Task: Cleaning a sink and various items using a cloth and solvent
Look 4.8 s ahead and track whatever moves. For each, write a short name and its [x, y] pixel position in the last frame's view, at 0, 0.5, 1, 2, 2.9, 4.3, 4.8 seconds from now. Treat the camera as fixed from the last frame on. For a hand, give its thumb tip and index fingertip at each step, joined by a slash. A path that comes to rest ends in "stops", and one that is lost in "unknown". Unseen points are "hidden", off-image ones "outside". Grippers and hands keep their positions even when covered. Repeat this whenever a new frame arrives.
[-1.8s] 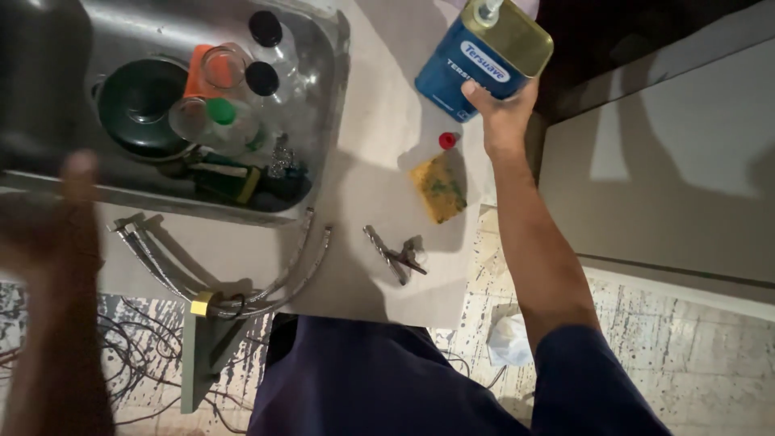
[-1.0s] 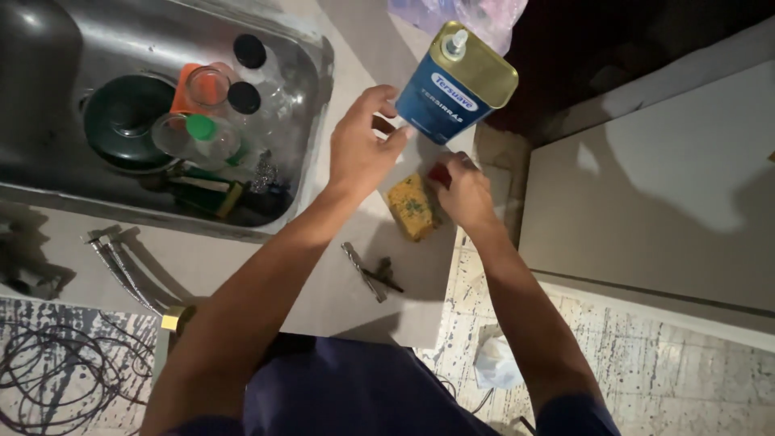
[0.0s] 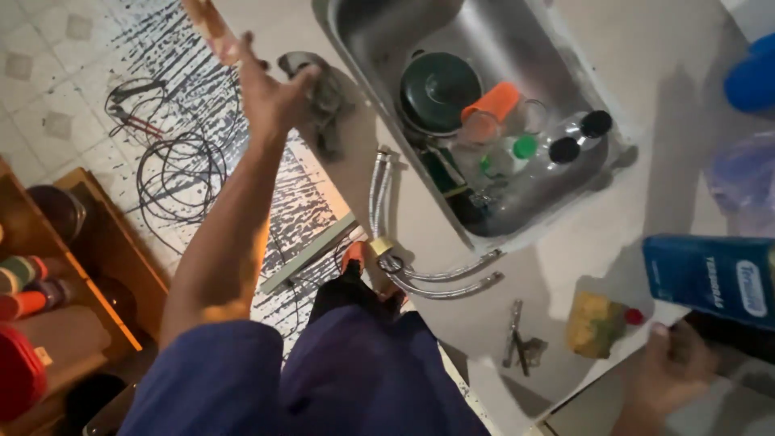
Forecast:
grey cloth: [317, 99] [358, 97] [458, 141] outside [764, 263] outside [378, 122]
left hand: [318, 67]/[244, 35] [342, 60]/[335, 43] [367, 82]/[381, 55] [714, 286]/[769, 248] [712, 292]/[754, 257] [671, 327]/[707, 272] [388, 146]/[381, 129]
right hand: [661, 323]/[679, 329] [487, 183]/[502, 156] [547, 162]/[519, 133] outside outside/[768, 274] outside [394, 137]/[399, 130]

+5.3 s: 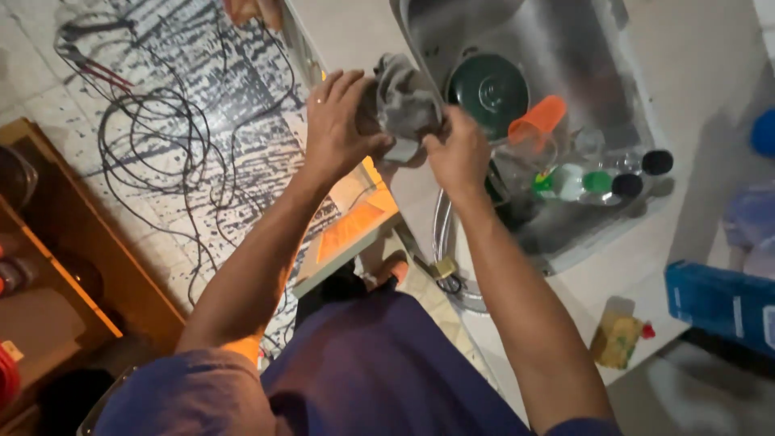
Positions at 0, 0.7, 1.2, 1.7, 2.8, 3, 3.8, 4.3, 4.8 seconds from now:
blue Tersuave solvent can: [724, 305] [724, 305] [724, 305] [732, 312] [734, 316] [731, 316] [735, 317] [739, 305] outside
small red cap: [647, 331] [647, 331] [731, 330] outside outside outside outside outside outside
grey cloth: [404, 107] [389, 133] stops
left hand: [391, 144]/[370, 77] [603, 221]/[608, 224] [769, 343]/outside outside outside [774, 334]/outside outside outside [751, 281]/outside
right hand: [428, 140]/[438, 118] [644, 342]/[661, 338] [745, 377]/[768, 382] outside outside outside outside outside outside

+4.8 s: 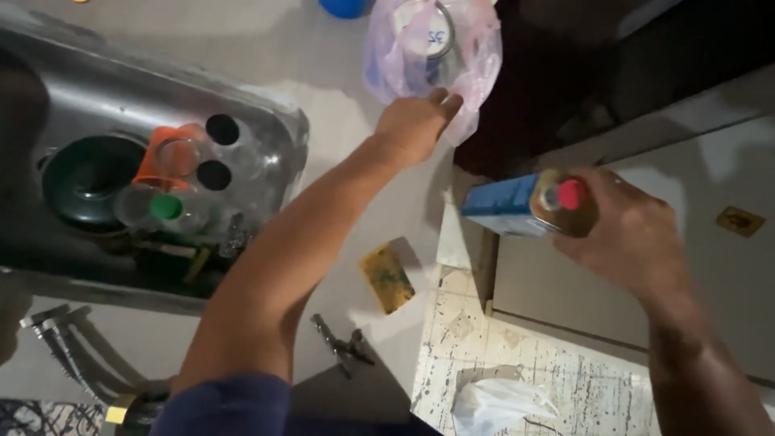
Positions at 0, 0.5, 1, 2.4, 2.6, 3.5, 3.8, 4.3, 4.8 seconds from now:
blue Tersuave solvent can: [530, 205] [558, 192] [558, 181] [530, 123] [450, 120] [371, 130] [385, 136] [401, 139] [401, 139]
small red cap: [572, 194] [620, 180] [628, 161] [656, 96] [548, 121] [376, 82] [378, 80] stops
pink plastic bag: [432, 61] [428, 71] [402, 110] [394, 135] [387, 152] [399, 115] [402, 117] [415, 115] [430, 114]
left hand: [425, 127]/[450, 101] [388, 146]/[399, 151] [316, 179]/[332, 181] [395, 197]/[375, 164] [363, 170]/[335, 131] [356, 56]/[351, 76] [389, 57]/[383, 60] [398, 108]/[395, 105] [407, 94]/[390, 106]
right hand: [560, 229]/[570, 171] [579, 223]/[619, 166] [580, 213]/[609, 146] [556, 145]/[612, 78] [473, 147]/[523, 107] [378, 136]/[394, 85] [387, 158]/[420, 72] [434, 151]/[453, 133] [490, 111]/[495, 119]

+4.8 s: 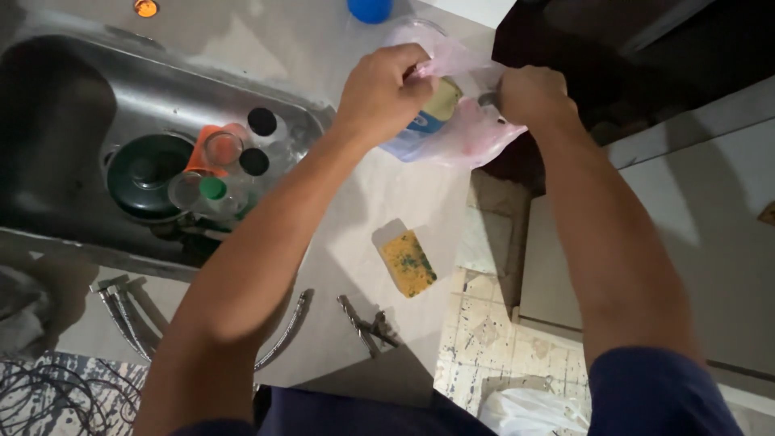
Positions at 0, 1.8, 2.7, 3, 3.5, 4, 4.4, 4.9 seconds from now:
pink plastic bag: [451, 103] [446, 87] [434, 104] [433, 106] [431, 109] [431, 113] [426, 118] [438, 118]
left hand: [428, 76]/[412, 88] [429, 1]/[422, 18] [431, 71]/[433, 85] [410, 50]/[399, 71] [408, 55]/[378, 72] [410, 52]/[382, 68] [415, 77]/[393, 82] [429, 68]/[410, 88]
right hand: [510, 100]/[515, 109] [507, 84]/[517, 77] [392, 28]/[388, 41] [413, 29]/[389, 11] [421, 68]/[405, 30] [419, 76]/[401, 44] [416, 76]/[411, 74] [438, 70]/[437, 74]

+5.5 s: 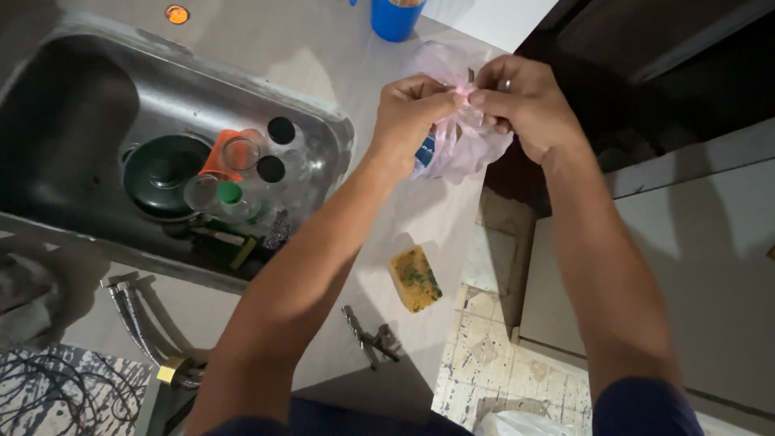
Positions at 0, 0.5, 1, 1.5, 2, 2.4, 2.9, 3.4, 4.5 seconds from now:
grey cloth: [27, 303] [27, 303] [27, 303] [27, 303] [27, 303] [33, 276] [3, 189] [223, 10] [247, 26]
pink plastic bag: [460, 127] [460, 125] [456, 115] [461, 117] [205, 96] stops
left hand: [464, 98]/[422, 117] [454, 106]/[418, 118] [418, 138]/[397, 154] [398, 157]/[392, 137] [121, 309]/[75, 291] [39, 331]/outside outside outside [16, 213]/outside
right hand: [470, 99]/[478, 90] [470, 84]/[470, 92] [510, 82]/[520, 86] [514, 84]/[522, 73] unknown

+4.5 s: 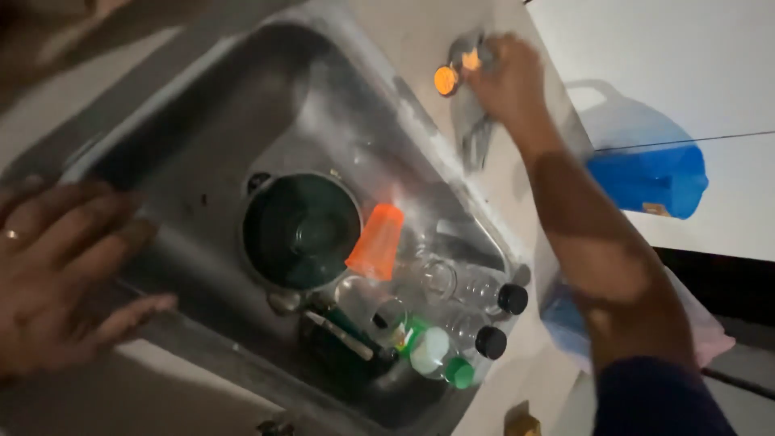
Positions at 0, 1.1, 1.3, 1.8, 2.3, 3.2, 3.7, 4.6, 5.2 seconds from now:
grey cloth: [472, 103] [475, 94] [483, 109] [474, 118] [450, 135] [444, 99] [435, 101] [445, 81] [458, 79]
left hand: [169, 307]/[148, 232] [171, 310]/[145, 230] [168, 307]/[147, 226] [166, 308]/[140, 233] [167, 301]/[143, 226] [166, 313]/[141, 228] [168, 306]/[140, 226] [168, 303]/[143, 220] [163, 296]/[133, 223]
right hand: [462, 69]/[482, 50] [462, 68]/[481, 51] [468, 84]/[486, 64] [458, 82]/[482, 67] [448, 125]/[451, 99] [446, 77]/[441, 58] [437, 79]/[448, 62] [450, 75]/[459, 64] [446, 53]/[457, 28]

